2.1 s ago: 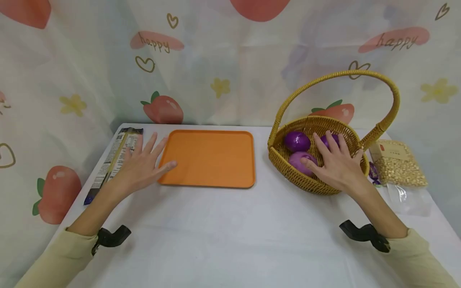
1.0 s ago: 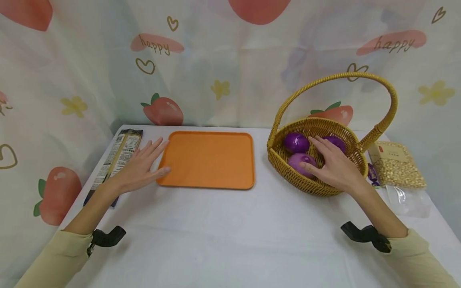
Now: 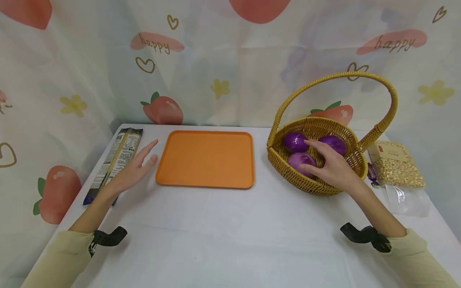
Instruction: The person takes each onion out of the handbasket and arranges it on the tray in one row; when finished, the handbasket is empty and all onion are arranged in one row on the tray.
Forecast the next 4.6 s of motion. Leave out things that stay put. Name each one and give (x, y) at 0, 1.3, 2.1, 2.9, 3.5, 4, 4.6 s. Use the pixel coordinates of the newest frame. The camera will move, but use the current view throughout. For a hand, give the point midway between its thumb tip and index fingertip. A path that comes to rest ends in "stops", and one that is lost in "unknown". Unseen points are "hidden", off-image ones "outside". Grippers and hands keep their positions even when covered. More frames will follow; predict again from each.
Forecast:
left hand: (167, 149) (168, 157) (173, 165) (177, 168) stops

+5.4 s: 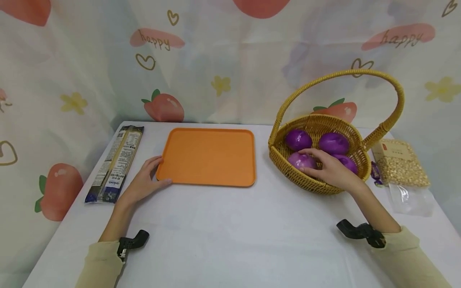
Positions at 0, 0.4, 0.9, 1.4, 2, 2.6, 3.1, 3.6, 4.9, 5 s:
light purple onion: (302, 164) (302, 163) (304, 162) (304, 160) (305, 159) (306, 156) (308, 154) stops
right hand: (308, 161) (308, 161) (310, 160) (311, 158) (312, 156) (314, 154) (317, 152) (319, 149) stops

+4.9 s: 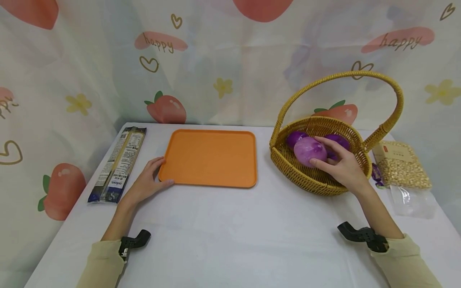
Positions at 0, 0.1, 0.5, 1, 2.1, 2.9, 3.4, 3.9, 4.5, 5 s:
light purple onion: (310, 152) (310, 152) (311, 152) (312, 152) (315, 152) (315, 151) (313, 152) (308, 156) (302, 161) (296, 166)
right hand: (320, 149) (320, 149) (321, 150) (322, 150) (323, 148) (322, 150) (321, 150) (316, 154) (310, 158) (304, 163)

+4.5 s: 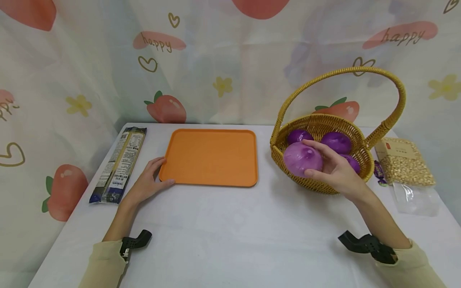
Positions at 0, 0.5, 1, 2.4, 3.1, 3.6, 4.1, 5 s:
light purple onion: (303, 160) (296, 165) (290, 171) (279, 185) (271, 195) (265, 202) (261, 206) (235, 205)
right hand: (310, 157) (305, 162) (299, 167) (288, 182) (280, 192) (274, 198) (269, 202) (243, 201)

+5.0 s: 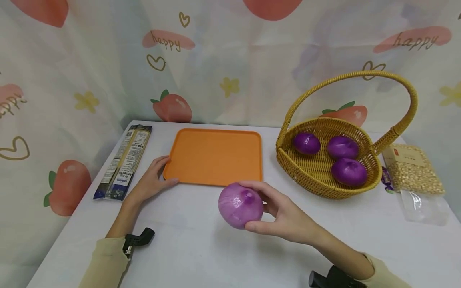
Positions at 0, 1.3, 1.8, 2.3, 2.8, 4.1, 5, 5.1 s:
light purple onion: (241, 206) (213, 190) (207, 180) (203, 176) (200, 171) (186, 157) (190, 146) (190, 145)
right hand: (250, 202) (222, 188) (215, 179) (211, 174) (208, 169) (193, 155) (197, 143) (197, 143)

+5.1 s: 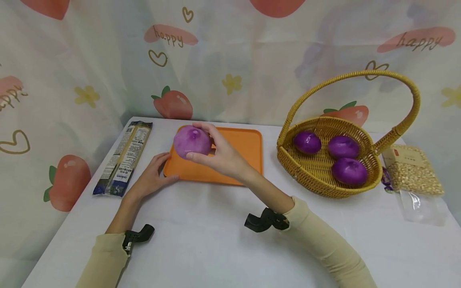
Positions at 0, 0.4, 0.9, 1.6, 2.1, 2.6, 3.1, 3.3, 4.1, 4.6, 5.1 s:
light purple onion: (192, 142) (193, 142) (196, 137) (196, 130) (195, 128) (197, 123) (201, 124) (202, 124) (202, 129) stops
right hand: (199, 140) (198, 138) (202, 132) (202, 126) (202, 123) (204, 119) (207, 120) (209, 120) (209, 124) stops

